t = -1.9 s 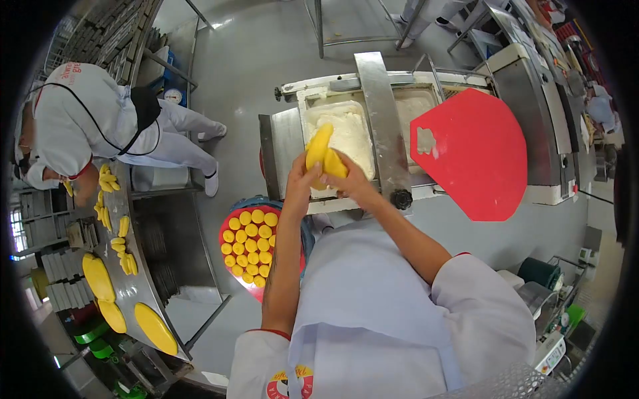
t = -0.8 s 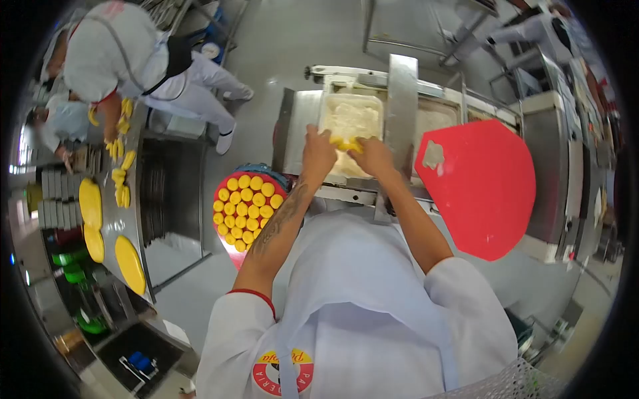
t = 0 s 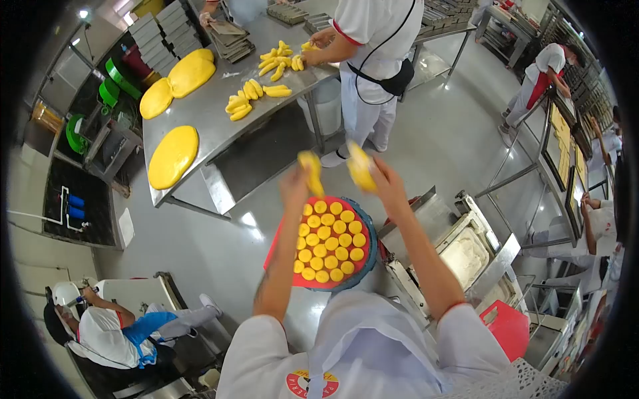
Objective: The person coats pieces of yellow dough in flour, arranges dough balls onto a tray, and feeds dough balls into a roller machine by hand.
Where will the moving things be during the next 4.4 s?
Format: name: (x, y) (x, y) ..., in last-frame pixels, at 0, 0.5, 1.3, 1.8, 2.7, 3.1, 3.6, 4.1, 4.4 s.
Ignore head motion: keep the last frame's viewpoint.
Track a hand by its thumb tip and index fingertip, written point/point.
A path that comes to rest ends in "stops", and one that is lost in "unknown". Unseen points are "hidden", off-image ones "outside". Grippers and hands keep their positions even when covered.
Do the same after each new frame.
red plastic tray: (507, 329) (507, 329) (509, 371) (405, 384) outside outside outside hidden hidden
red plastic tray for dough balls: (324, 242) (324, 242) (324, 242) (324, 242) (324, 242) (324, 242) (324, 242) (357, 248) (358, 252)
left hand: (309, 167)/(311, 168) (387, 270)/(388, 268) (476, 339)/(481, 322) outside/(344, 396) outside outside outside (298, 275)/(298, 277) (305, 260)/(309, 266)
right hand: (376, 169)/(376, 158) (433, 302)/(429, 297) outside (487, 360)/(480, 345) outside outside (330, 359)/(328, 355) (398, 246)/(398, 243) (399, 233)/(398, 231)

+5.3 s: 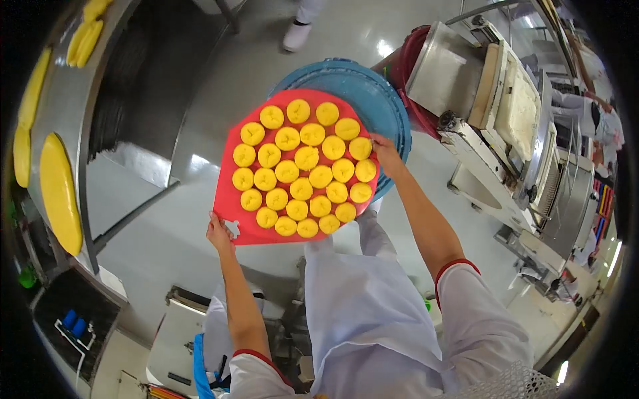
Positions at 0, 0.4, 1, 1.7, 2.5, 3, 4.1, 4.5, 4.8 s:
red plastic tray for dough balls: (297, 168) (364, 199) (570, 258) (557, 194) (551, 187) stops
yellow dough ball: hidden hidden (493, 151) (493, 151) (589, 218) (610, 237) hidden hidden hidden
yellow dough ball: hidden hidden (503, 131) (503, 131) (503, 131) (602, 211) hidden hidden hidden
yellow dough ball: hidden hidden hidden (583, 196) (583, 196) (583, 196) (583, 196) (588, 195) (600, 209)
yellow dough ball: hidden hidden hidden hidden hidden hidden (587, 167) (601, 169) (588, 167)
left hand: (211, 211)/(221, 221) (214, 256)/(228, 264) (598, 255)/(593, 250) (575, 155)/(573, 146) (587, 188)/(588, 177) (603, 215)/(603, 204) (587, 173)/(589, 156) (607, 165)/(601, 151) (590, 171)/(590, 155)
right hand: (370, 140)/(363, 135) (477, 195)/(467, 183) (584, 281)/(580, 266) (582, 226)/(573, 222) (589, 221)/(589, 216) (608, 239)/(611, 237) (603, 234)/(603, 227) (592, 197)/(593, 186) (589, 166)/(589, 153)

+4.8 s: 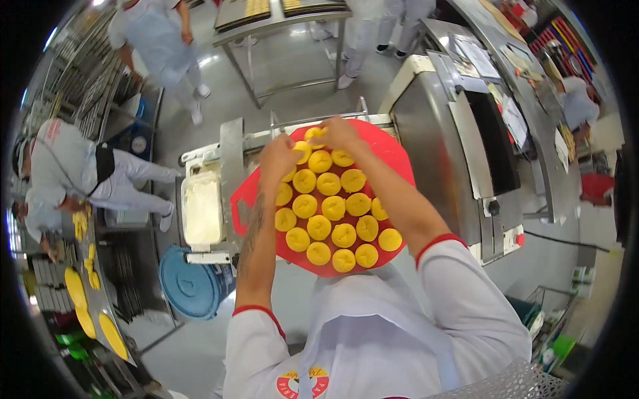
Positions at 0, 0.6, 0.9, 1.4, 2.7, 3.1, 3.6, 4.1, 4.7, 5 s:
yellow dough ball: (419, 137) (528, 99) (507, 135) hidden hidden hidden hidden hidden hidden hidden
yellow dough ball: (301, 152) (301, 153) (389, 126) (543, 113) hidden hidden hidden hidden hidden hidden
yellow dough ball: (315, 137) (515, 100) (536, 128) (520, 176) hidden hidden hidden hidden hidden hidden
yellow dough ball: hidden (291, 170) (376, 154) (492, 144) hidden hidden hidden hidden hidden hidden
yellow dough ball: hidden (387, 183) (387, 183) (387, 183) (434, 163) (506, 132) hidden hidden hidden hidden
yellow dough ball: hidden hidden hidden hidden (360, 182) (402, 154) (524, 179) hidden hidden hidden
yellow dough ball: hidden hidden hidden hidden hidden (381, 159) (491, 161) hidden hidden hidden
yellow dough ball: (404, 194) (404, 194) (404, 194) (404, 194) (404, 194) (404, 194) (404, 194) (404, 194) (451, 181) (556, 130)
yellow dough ball: hidden hidden hidden hidden (382, 208) (382, 208) (382, 208) (382, 208) (385, 207) (390, 181)
yellow dough ball: hidden hidden hidden hidden hidden hidden hidden (358, 203) (371, 206) (378, 207)
left hand: (300, 154)/(285, 143) (309, 155)/(302, 143) (389, 117)/(382, 107) (502, 107)/(500, 105) (364, 179)/(360, 166) (404, 149)/(395, 141) (497, 157)/(492, 138) (337, 151)/(323, 137) (387, 208)/(388, 187) (404, 188)/(397, 170)
right hand: (315, 140)/(323, 120) (515, 102)/(522, 98) (539, 128)/(542, 120) (532, 128)/(543, 110) (435, 161)/(445, 140) (501, 136)/(511, 117) (515, 174)/(527, 151) (489, 140)/(489, 132) (466, 170)/(460, 164) (548, 133)/(554, 123)

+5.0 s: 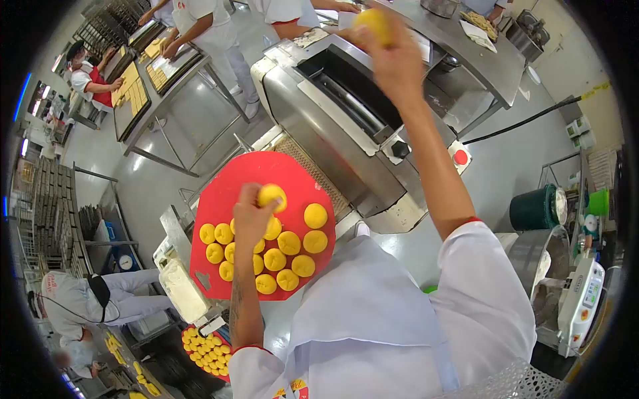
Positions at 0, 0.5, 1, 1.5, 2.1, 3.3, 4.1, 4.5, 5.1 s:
yellow dough ball: (372, 27) (345, 84) hidden hidden hidden hidden hidden hidden hidden
yellow dough ball: (272, 198) (372, 109) hidden hidden hidden hidden hidden hidden hidden
yellow dough ball: (271, 227) (298, 170) (324, 93) hidden hidden hidden hidden hidden hidden
yellow dough ball: (316, 215) (316, 215) (317, 215) (273, 226) (278, 197) hidden hidden hidden hidden
yellow dough ball: (315, 241) (315, 241) (315, 241) (315, 243) (360, 39) hidden hidden hidden hidden
yellow dough ball: hidden hidden hidden (288, 243) (287, 228) hidden hidden hidden hidden
yellow dough ball: hidden hidden hidden hidden hidden (229, 233) (281, 187) (341, 76) hidden
yellow dough ball: hidden hidden hidden hidden hidden (249, 244) (254, 241) (271, 192) (379, 111)
yellow dough ball: hidden hidden hidden hidden hidden hidden (273, 259) (273, 259) (288, 263)
left hand: (278, 199)/(264, 188) (268, 139)/(291, 138) (319, 217)/(312, 198) (274, 228)/(265, 214) (277, 201)/(269, 184) (300, 263)/(285, 247) (257, 249)/(245, 237) (279, 203)/(258, 187) (309, 264)/(295, 245)
right hand: (355, 42)/(368, 22) (372, 95)/(368, 75) (336, 82)/(333, 74) (313, 245)/(311, 228) (356, 66)/(368, 34) (263, 194)/(263, 173) (276, 187)/(275, 171) (333, 98)/(337, 65) (373, 148)/(368, 123)

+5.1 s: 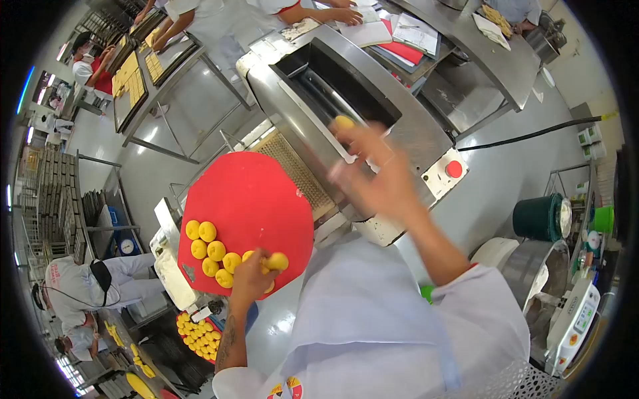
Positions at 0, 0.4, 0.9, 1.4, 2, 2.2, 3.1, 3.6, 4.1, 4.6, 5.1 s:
yellow dough ball: (278, 261) (309, 62) hidden hidden hidden hidden hidden hidden hidden hidden hidden
yellow dough ball: (264, 265) (275, 219) (331, 130) hidden hidden hidden hidden hidden hidden hidden hidden
yellow dough ball: (208, 231) (208, 231) (208, 231) (201, 237) (204, 239) (269, 96) hidden hidden hidden hidden hidden
yellow dough ball: hidden hidden hidden (181, 262) (196, 247) (196, 247) (325, 103) (300, 124) hidden hidden hidden
yellow dough ball: hidden hidden hidden hidden hidden hidden (283, 136) (260, 139) (287, 131) (296, 84) hidden
yellow dough ball: hidden hidden hidden hidden hidden hidden (303, 176) (274, 172) (271, 161) (250, 213) (358, 114)
left hand: (280, 270)/(268, 251) (265, 194)/(258, 177) (263, 260)/(242, 237) (176, 271)/(183, 273) (201, 253)/(185, 240) (204, 251)/(191, 241) (288, 135)/(279, 115) (274, 133)/(272, 124) (291, 155)/(245, 112) (239, 202)/(234, 184) (215, 219)/(211, 199)
right hand: (331, 170)/(330, 138) (309, 80)/(318, 48) (329, 115)/(330, 93) (197, 242)/(198, 220) (209, 239)/(210, 223) (260, 111)/(280, 91) (344, 108)/(343, 58) (306, 114)/(304, 90) (289, 134)/(281, 100) (316, 97)/(324, 66) (377, 111)/(381, 83)

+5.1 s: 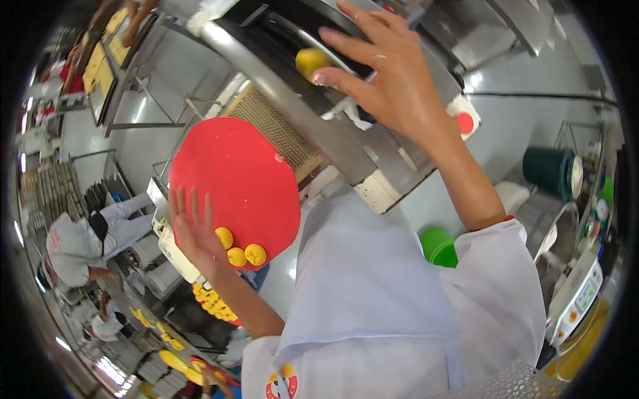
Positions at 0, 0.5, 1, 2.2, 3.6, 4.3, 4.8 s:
yellow dough ball: hidden hidden hidden (254, 167) hidden (331, 238) (305, 136)
yellow dough ball: (256, 254) (256, 254) (256, 254) (256, 254) (256, 254) (237, 272) (202, 245)
left hand: (177, 217)/(174, 190) (174, 257)/(170, 248) (204, 320)/(203, 321) (263, 315)/(261, 315) (319, 290)/(317, 288) (233, 280)/(227, 274) (203, 255)/(189, 240)
right hand: (343, 56)/(345, 13) (405, 267)/(407, 265) (334, 239)/(338, 241) (344, 223)/(349, 219) (254, 181)/(248, 171) (314, 257)/(313, 233) (224, 243)/(213, 131)

